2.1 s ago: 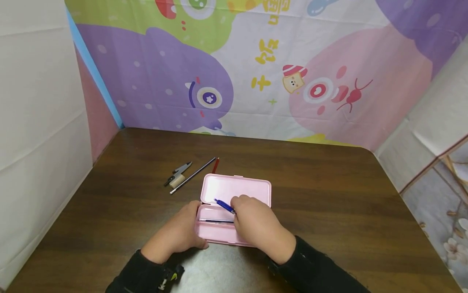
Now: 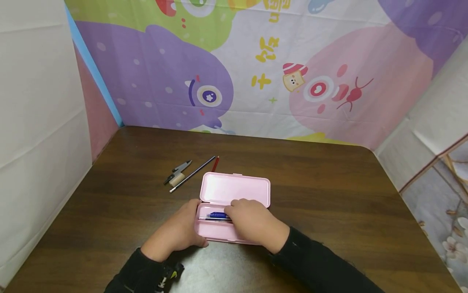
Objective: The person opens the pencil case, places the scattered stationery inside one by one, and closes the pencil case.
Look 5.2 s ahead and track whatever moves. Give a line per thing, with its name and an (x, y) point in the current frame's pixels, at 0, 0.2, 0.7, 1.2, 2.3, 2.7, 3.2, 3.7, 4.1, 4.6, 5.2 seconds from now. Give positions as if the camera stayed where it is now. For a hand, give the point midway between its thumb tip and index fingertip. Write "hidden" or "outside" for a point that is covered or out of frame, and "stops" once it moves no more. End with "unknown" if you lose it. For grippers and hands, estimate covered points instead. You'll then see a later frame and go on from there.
blue pen: (223, 216) (233, 216) stops
tan eraser: (177, 179) (177, 179) (177, 179) (177, 179) (177, 179) (180, 177) (182, 177) (204, 185) (234, 205) (260, 224) (262, 229)
left hand: (205, 220) (205, 220) (206, 220) (203, 217) (175, 173) (179, 175) (181, 177) (203, 183) (232, 201) (256, 220) (261, 223)
right hand: (227, 215) (233, 212) (266, 209) (261, 218) (259, 220) stops

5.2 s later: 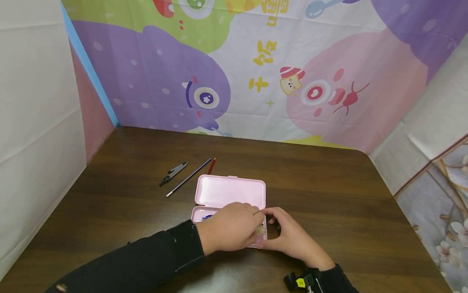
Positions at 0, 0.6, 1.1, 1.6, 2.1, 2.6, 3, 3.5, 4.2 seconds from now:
left hand: (256, 226) (254, 226) (253, 229) (251, 231) (250, 229) (207, 190) (174, 177) (170, 177) (169, 171)

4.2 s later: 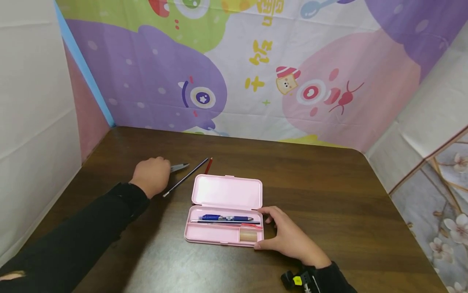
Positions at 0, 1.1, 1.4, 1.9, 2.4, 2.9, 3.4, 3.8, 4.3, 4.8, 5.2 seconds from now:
gray drawing compass: (174, 169) (190, 182) (202, 201) (212, 215) (213, 227) (214, 232) stops
left hand: (166, 171) (185, 190) (196, 205) (203, 216) (205, 223) (204, 227) (205, 231) (204, 229) (204, 230) (209, 231) (200, 217)

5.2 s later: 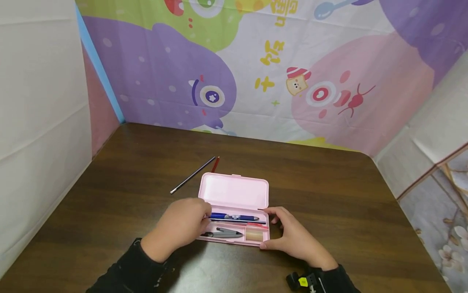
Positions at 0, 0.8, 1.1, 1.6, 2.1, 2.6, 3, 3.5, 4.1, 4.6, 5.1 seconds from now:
dark and silver striped pencil: (193, 174) (194, 175) (194, 172) (196, 172) (197, 171) (204, 173) (222, 184) (236, 201) (235, 212) stops
left hand: (207, 214) (187, 178) (186, 177) (187, 176) (186, 176) (194, 178) (208, 188) (220, 201) (222, 210) stops

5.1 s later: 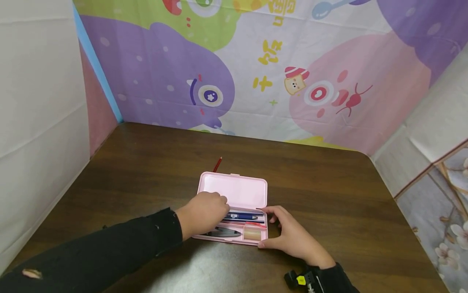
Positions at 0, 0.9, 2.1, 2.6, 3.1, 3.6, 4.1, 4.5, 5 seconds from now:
dark and silver striped pencil: (233, 211) (243, 213) stops
red pencil: (215, 168) (215, 168) (215, 168) (219, 160) (221, 160) (225, 154) (237, 179) (240, 199) (245, 212)
left hand: (219, 212) (220, 206) (210, 164) (211, 168) (212, 167) (218, 157) (230, 180) (233, 197) (237, 209)

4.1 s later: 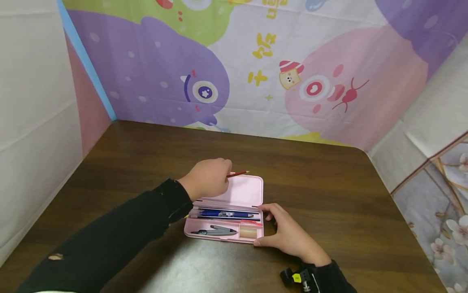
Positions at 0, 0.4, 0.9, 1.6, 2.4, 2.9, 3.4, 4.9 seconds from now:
red pencil: (230, 175) (233, 195) (238, 208) (237, 218) (233, 219) (227, 217) stops
left hand: (225, 177) (227, 194) (232, 206) (231, 214) (229, 216) (228, 210) (206, 164) (216, 169)

